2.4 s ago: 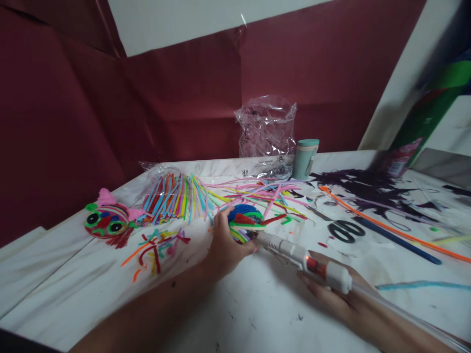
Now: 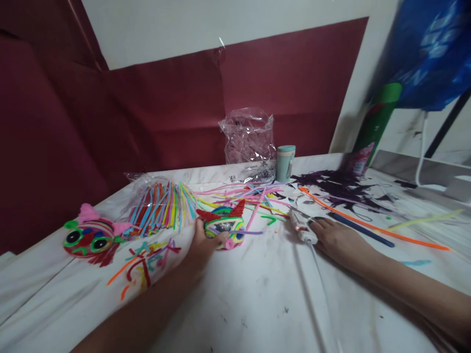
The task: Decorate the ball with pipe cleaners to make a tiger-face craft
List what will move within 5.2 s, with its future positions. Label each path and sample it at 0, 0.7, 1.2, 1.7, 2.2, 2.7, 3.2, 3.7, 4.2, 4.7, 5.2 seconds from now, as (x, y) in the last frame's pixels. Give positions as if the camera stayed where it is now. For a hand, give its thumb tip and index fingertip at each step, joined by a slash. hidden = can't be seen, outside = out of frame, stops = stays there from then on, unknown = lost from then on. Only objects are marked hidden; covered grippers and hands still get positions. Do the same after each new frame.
multicolored pipe-cleaner ball with red ears: (224, 227) (230, 231) (230, 233) stops
left hand: (227, 232)/(214, 217) (233, 239)/(220, 219) (238, 243)/(223, 220) (235, 238)/(224, 221) (242, 243)/(224, 217) stops
right hand: (317, 237)/(312, 236) (249, 237)/(251, 244) (242, 233)/(254, 243) (244, 234)/(256, 237) (243, 237)/(252, 238) (244, 237)/(253, 240) (250, 240)/(253, 240) (249, 239)/(253, 241) (246, 235)/(251, 240) (246, 238)/(246, 243) (248, 241)/(248, 249)

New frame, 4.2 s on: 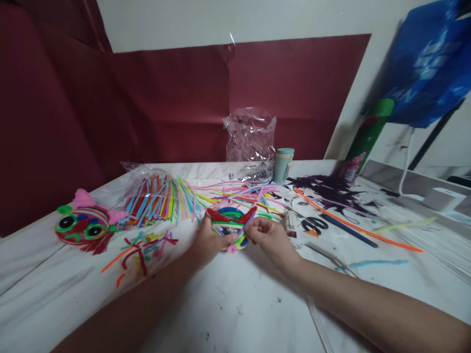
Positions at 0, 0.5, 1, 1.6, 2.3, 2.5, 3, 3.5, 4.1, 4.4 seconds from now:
left hand: (239, 236)/(223, 212) (241, 237)/(225, 213) (240, 236)/(223, 211) (241, 239)/(223, 212) (240, 237)/(221, 210) (239, 235)/(221, 208) (235, 228)/(220, 206) (238, 229)/(223, 204) (234, 226)/(218, 206) (233, 227)/(219, 206)
right hand: (245, 229)/(250, 234) (245, 231)/(244, 237) (247, 235)/(246, 242) (248, 234)/(246, 241) (248, 240)/(244, 243) (249, 242)/(241, 240) (252, 232)/(243, 230) (251, 243)/(237, 237) (256, 233)/(240, 230) (248, 223)/(248, 220)

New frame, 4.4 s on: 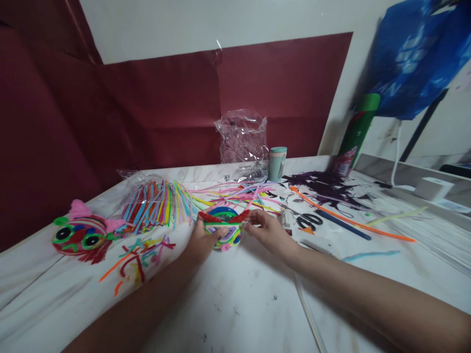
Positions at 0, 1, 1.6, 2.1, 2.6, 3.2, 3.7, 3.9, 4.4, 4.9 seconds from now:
right hand: (242, 224)/(243, 221) (234, 230)/(238, 217) (233, 230)/(239, 215) (234, 229)/(235, 221) (231, 230)/(233, 221) (236, 228)/(239, 227) (245, 223)/(246, 224) (247, 227)/(247, 230) (236, 228)/(235, 217) (234, 228)/(234, 218)

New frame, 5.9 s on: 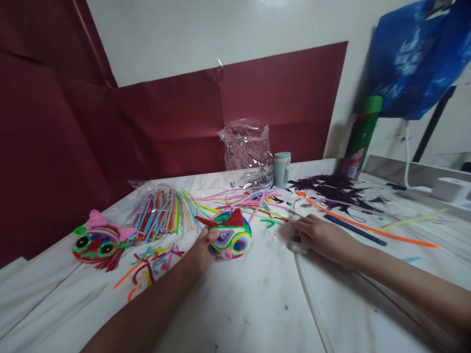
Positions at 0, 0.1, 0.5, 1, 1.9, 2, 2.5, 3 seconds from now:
multicolored pipe-cleaner ball with red ears: (231, 235) (232, 236) (238, 239) (247, 244) (245, 242) (244, 242) (246, 242) (248, 243)
left hand: (221, 231)/(222, 221) (222, 233)/(223, 221) (237, 241)/(226, 216) (253, 253)/(234, 225) (252, 248)/(233, 220) (250, 246)/(231, 219) (253, 248)/(234, 219) (250, 245)/(236, 221)
right hand: (303, 231)/(294, 234) (304, 231)/(301, 236) (298, 247)/(281, 240) (285, 274)/(266, 256) (282, 266)/(260, 248) stops

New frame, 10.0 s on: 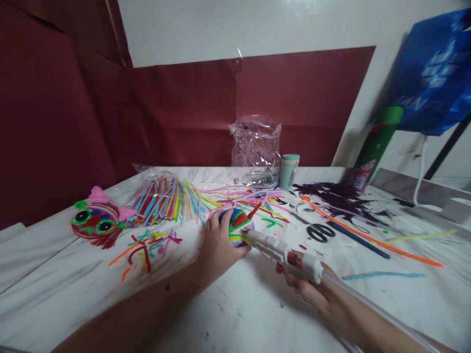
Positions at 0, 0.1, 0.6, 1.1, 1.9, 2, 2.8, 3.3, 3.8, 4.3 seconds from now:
right hand: (287, 273)/(284, 278) (288, 272)/(284, 278) (288, 272)/(284, 278) (291, 272)/(287, 279) (292, 271)/(288, 280) (292, 273)/(288, 281) (291, 271)/(288, 279) (293, 272)/(289, 280) (290, 273)/(290, 285) (291, 276)/(289, 285)

